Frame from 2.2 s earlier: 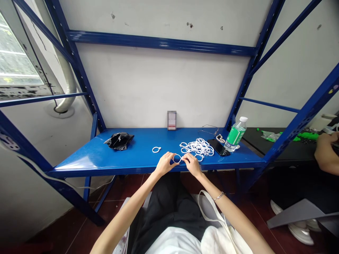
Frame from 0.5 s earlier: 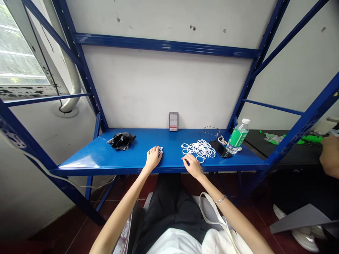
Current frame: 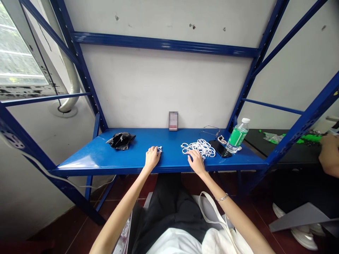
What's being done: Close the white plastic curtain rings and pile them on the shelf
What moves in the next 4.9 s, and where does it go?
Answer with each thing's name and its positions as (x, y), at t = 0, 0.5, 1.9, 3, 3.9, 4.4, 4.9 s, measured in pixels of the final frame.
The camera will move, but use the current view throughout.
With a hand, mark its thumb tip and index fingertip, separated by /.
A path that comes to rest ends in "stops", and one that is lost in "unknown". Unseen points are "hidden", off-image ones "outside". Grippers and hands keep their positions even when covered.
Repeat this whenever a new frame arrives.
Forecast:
white plastic curtain ring: (185, 151) (182, 153) (179, 158) (177, 158) (178, 160) (170, 154) (163, 152)
left hand: (159, 151)/(159, 147) (167, 153)/(169, 148) (179, 159)/(176, 161) (180, 162)/(178, 155) (181, 162)/(178, 157) (174, 156)/(172, 152) (166, 152)/(163, 148)
right hand: (189, 155)/(184, 154) (185, 159)/(179, 156) (184, 159)/(180, 154) (183, 159)/(180, 158) (184, 159)/(183, 162) (188, 154)/(185, 153) (208, 159)/(204, 158)

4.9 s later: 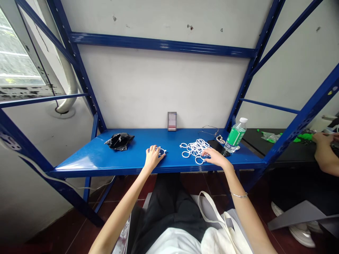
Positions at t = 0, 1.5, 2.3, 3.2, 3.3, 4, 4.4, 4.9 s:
white plastic curtain ring: (200, 160) (179, 158) (176, 158) (176, 159) (176, 159) (176, 159) (167, 153) (160, 151)
left hand: (164, 152)/(162, 148) (180, 156)/(178, 162) (179, 162)/(178, 153) (179, 162)/(177, 156) (179, 162)/(178, 156) (179, 162)/(178, 157) (171, 154)/(169, 149) (163, 152)/(160, 145)
right hand: (207, 159)/(203, 157) (184, 156)/(182, 156) (181, 158)/(179, 158) (182, 158)/(181, 160) (181, 158)/(181, 161) (182, 158)/(181, 161) (185, 156)/(181, 155) (184, 157)/(182, 159)

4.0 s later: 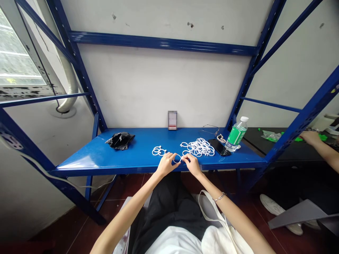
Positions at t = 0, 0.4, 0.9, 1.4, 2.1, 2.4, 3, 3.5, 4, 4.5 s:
white plastic curtain ring: (177, 158) (168, 152) (161, 151) hidden hidden hidden hidden hidden hidden hidden
white plastic curtain ring: (185, 152) (185, 152) (184, 153) (180, 153) (178, 155) (178, 156) (177, 157) (178, 158) (174, 157) (167, 153)
left hand: (180, 161)/(179, 156) (171, 153)/(169, 148) (164, 151)/(160, 144) (179, 161)/(180, 156) (176, 152)/(177, 160) (181, 159)/(180, 151) (181, 160)/(180, 153) (182, 161)/(180, 155) (178, 158)/(176, 153) (169, 154)/(168, 148)
right hand: (183, 157)/(182, 160) (186, 155)/(182, 154) (184, 156)/(183, 158) (182, 158)/(179, 158) (184, 156)/(181, 153) (184, 156)/(181, 154) (184, 157)/(182, 157) (184, 157)/(183, 160) (182, 155)/(180, 155) (180, 143)/(178, 146)

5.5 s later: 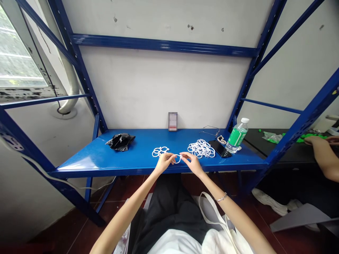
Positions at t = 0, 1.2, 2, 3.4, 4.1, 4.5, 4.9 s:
left hand: (177, 154)/(176, 161) (180, 161)/(180, 155) (179, 161)/(179, 155) (175, 157)/(173, 151) (181, 156)/(179, 150) (179, 154)/(181, 158) (178, 152)/(180, 156)
right hand: (182, 157)/(179, 154) (184, 158)/(182, 160) (183, 158)/(181, 160) (187, 151)/(187, 147) (184, 155)/(184, 148) (186, 153)/(185, 147) (185, 155)/(183, 153)

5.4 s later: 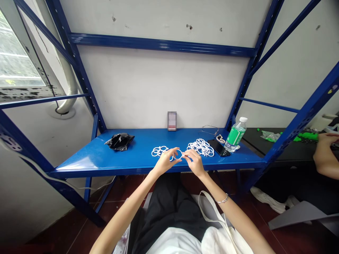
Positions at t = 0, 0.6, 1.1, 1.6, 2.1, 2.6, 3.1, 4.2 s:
white plastic curtain ring: (177, 154) (177, 156) (167, 151) (166, 151) hidden hidden hidden hidden
white plastic curtain ring: hidden hidden hidden (187, 151) (178, 152) (178, 155) (178, 155) (178, 158)
left hand: (182, 159)/(181, 148) (181, 160)/(180, 153) (171, 154)/(168, 149) (169, 153)/(165, 148) (180, 155)/(180, 156) (178, 152)/(177, 160) (182, 160)/(180, 151) (181, 160)/(180, 155)
right hand: (183, 156)/(181, 156) (182, 157)/(181, 159) (189, 153)/(188, 153) (188, 153)/(187, 156) (182, 157)/(179, 158) (185, 154)/(182, 150) (185, 155)/(182, 154) (184, 156)/(183, 159)

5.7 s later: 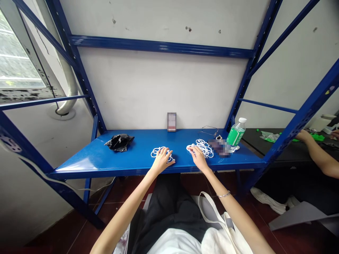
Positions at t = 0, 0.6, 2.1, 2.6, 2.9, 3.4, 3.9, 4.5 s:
white plastic curtain ring: (190, 148) (183, 151) (178, 157) (178, 156) (178, 157) (179, 158) (178, 157) (166, 151)
left hand: (174, 160)/(173, 151) (176, 156)/(176, 153) (180, 155)/(180, 155) (182, 160)/(181, 153) (183, 161)/(182, 154) (184, 163)/(183, 156) (182, 161)/(181, 155) (170, 157)/(170, 151)
right hand: (191, 151)/(186, 149) (187, 150)/(185, 146) (183, 156)/(182, 154) (184, 155)/(183, 153) (185, 154)/(183, 154) (186, 154)/(185, 156) (184, 154)/(182, 155) (201, 151)/(201, 152)

